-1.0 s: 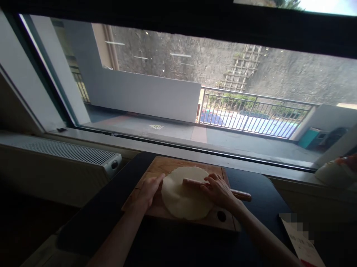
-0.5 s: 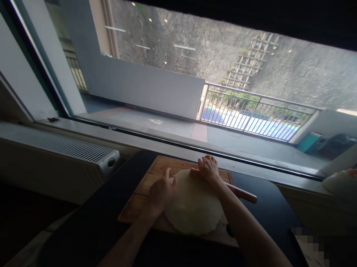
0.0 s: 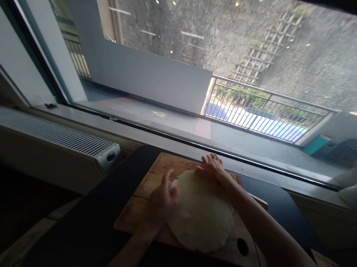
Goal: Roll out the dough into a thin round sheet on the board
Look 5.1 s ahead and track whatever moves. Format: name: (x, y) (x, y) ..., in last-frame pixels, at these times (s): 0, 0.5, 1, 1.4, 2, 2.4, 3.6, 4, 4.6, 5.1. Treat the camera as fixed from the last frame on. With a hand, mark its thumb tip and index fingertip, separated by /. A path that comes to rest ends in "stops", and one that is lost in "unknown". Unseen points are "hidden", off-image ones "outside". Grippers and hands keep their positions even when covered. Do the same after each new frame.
round sheet of pale dough: (200, 210) (199, 208) (183, 204) (183, 207) (181, 207) (183, 208) (176, 206) (179, 204) stops
wooden rolling pin: (230, 186) (221, 180) (214, 195) (211, 191) (205, 194) (206, 187) (197, 188) (192, 178) (194, 191) (192, 185)
left hand: (176, 186)/(172, 170) (177, 188)/(173, 172) (159, 190)/(154, 167) (157, 191)/(153, 172) (156, 193)/(151, 173) (157, 192)/(151, 173) (147, 193)/(147, 175) (148, 191)/(147, 174) (151, 197)/(149, 175) (151, 198)/(147, 175)
right hand: (198, 168)/(201, 161) (201, 159)/(205, 158) (198, 200)/(194, 191) (178, 179)/(178, 170) (167, 194)/(170, 172) (171, 173)/(174, 161) (170, 192)/(167, 180) (165, 172)/(166, 162) (166, 203)/(165, 181) (162, 190)/(163, 170)

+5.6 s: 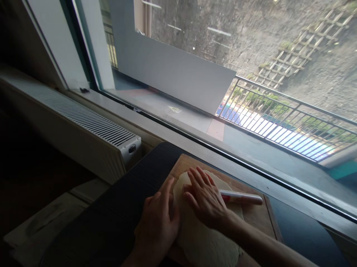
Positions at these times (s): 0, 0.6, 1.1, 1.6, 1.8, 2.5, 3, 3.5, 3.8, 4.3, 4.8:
round sheet of pale dough: (208, 221) (206, 218) (226, 217) (229, 232) (230, 239) (227, 238) (226, 236) (225, 237) (225, 238) (216, 233) (215, 232)
wooden rolling pin: (223, 195) (231, 202) (297, 242) (275, 239) (271, 238) (260, 210) (257, 207) (247, 195) (250, 217) (241, 199) (242, 204)
left hand: (174, 203)/(173, 178) (190, 172)/(187, 166) (234, 192)/(229, 186) unknown
right hand: (185, 186)/(186, 167) (229, 205)/(222, 191) (300, 252)/(292, 237) (276, 243)/(268, 231) (240, 214)/(236, 201) (223, 178)/(224, 170) (220, 172)/(221, 165) (218, 170)/(217, 165) (211, 178)/(214, 167) (212, 195)/(207, 194) (202, 203)/(200, 184)

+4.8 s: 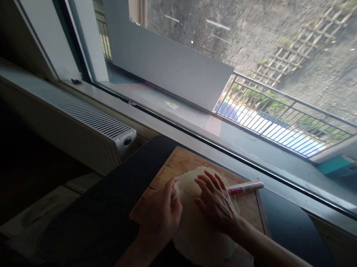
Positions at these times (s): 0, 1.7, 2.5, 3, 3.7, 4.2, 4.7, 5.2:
round sheet of pale dough: (205, 215) (204, 211) (211, 216) (211, 216) (210, 216) (211, 216) (210, 217) (212, 212)
wooden rolling pin: (231, 191) hidden (245, 196) (242, 189) (244, 202) (244, 202) (241, 208) (243, 191)
left hand: (176, 197)/(178, 178) (182, 182)/(182, 168) (187, 186)/(189, 171) (186, 186)/(187, 171) (187, 185)/(188, 172) (188, 186)/(188, 172) (188, 186)/(188, 172) (190, 199)/(185, 200)

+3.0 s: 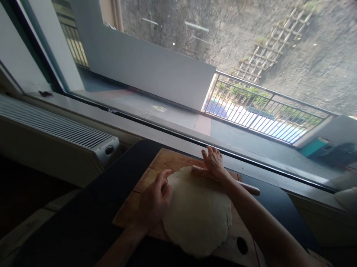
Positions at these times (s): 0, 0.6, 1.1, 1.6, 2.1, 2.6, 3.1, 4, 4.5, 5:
round sheet of pale dough: (196, 211) (195, 210) (196, 210) (195, 211) (198, 206) (192, 197) (191, 196) (190, 197) (192, 199) (188, 198)
wooden rolling pin: (225, 181) (226, 192) (226, 193) (223, 198) (227, 182) (235, 192) (226, 191) (226, 185) (227, 181) (222, 177)
left hand: (170, 186)/(171, 171) (170, 185)/(171, 172) (171, 185)/(172, 172) (172, 185)/(172, 172) (174, 197)/(170, 199) (173, 171)/(169, 169) (170, 175)/(167, 162) (216, 161)/(212, 153) (216, 157)/(213, 148) (214, 154)/(210, 147)
right hand: (204, 152)/(206, 148) (195, 174)/(196, 164) (192, 171)/(196, 159) (187, 172)/(191, 159) (213, 170)/(216, 169) (225, 188)/(224, 182) (202, 166)/(203, 163) (237, 178)/(234, 176) (233, 172)/(233, 168) (231, 168)/(232, 164)

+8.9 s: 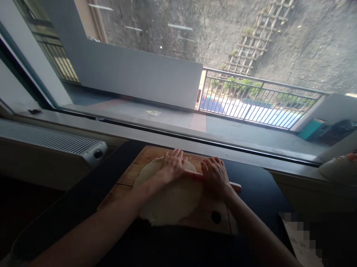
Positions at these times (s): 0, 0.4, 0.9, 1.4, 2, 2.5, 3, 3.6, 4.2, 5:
round sheet of pale dough: (168, 191) (167, 191) (168, 190) (166, 193) (167, 192) (168, 192) (169, 192) (168, 193) (165, 191) (177, 185)
wooden rolling pin: (204, 178) (205, 185) (204, 178) (202, 176) (197, 172) (199, 167) (199, 166) (191, 164) (199, 170) (201, 177)
left hand: (186, 160)/(183, 153) (184, 171)/(184, 159) (188, 169)/(188, 157) (144, 175)/(142, 165) (145, 180)/(143, 166) (145, 180)/(143, 166) (146, 181)/(143, 166) (145, 181)/(144, 167) (159, 161)/(155, 163) (156, 174)/(153, 176)
right hand: (204, 163)/(203, 165) (198, 177)/(200, 171) (199, 171)/(200, 166) (176, 158)/(179, 153) (173, 153)/(178, 148) (176, 148)/(179, 145) (171, 151)/(177, 148) (167, 151)/(173, 148) (188, 162)/(192, 162) (185, 176)/(186, 170)

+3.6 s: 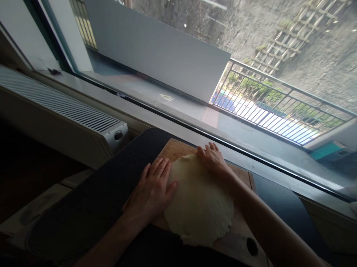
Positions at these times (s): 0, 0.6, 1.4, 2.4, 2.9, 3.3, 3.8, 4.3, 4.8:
round sheet of pale dough: (199, 200) (194, 196) (209, 193) (207, 196) (207, 195) (206, 195) (207, 193) (204, 213) (201, 211)
wooden rolling pin: (224, 171) (232, 179) (239, 192) (231, 171) (231, 174) (231, 165) (233, 179) (241, 189) (250, 203)
left hand: (176, 181)/(174, 163) (190, 159)/(185, 161) (188, 175)/(182, 175) (179, 179)/(177, 163) (179, 180)/(178, 164) (180, 181)/(177, 166) (192, 198)/(187, 173) (180, 183)/(183, 169) (179, 180)/(181, 166)
right hand: (199, 150)/(203, 145) (221, 168)/(222, 167) (222, 187)/(220, 177) (207, 148)/(206, 145) (205, 153)/(205, 151) (211, 142)/(211, 144) (224, 172)/(222, 166) unknown

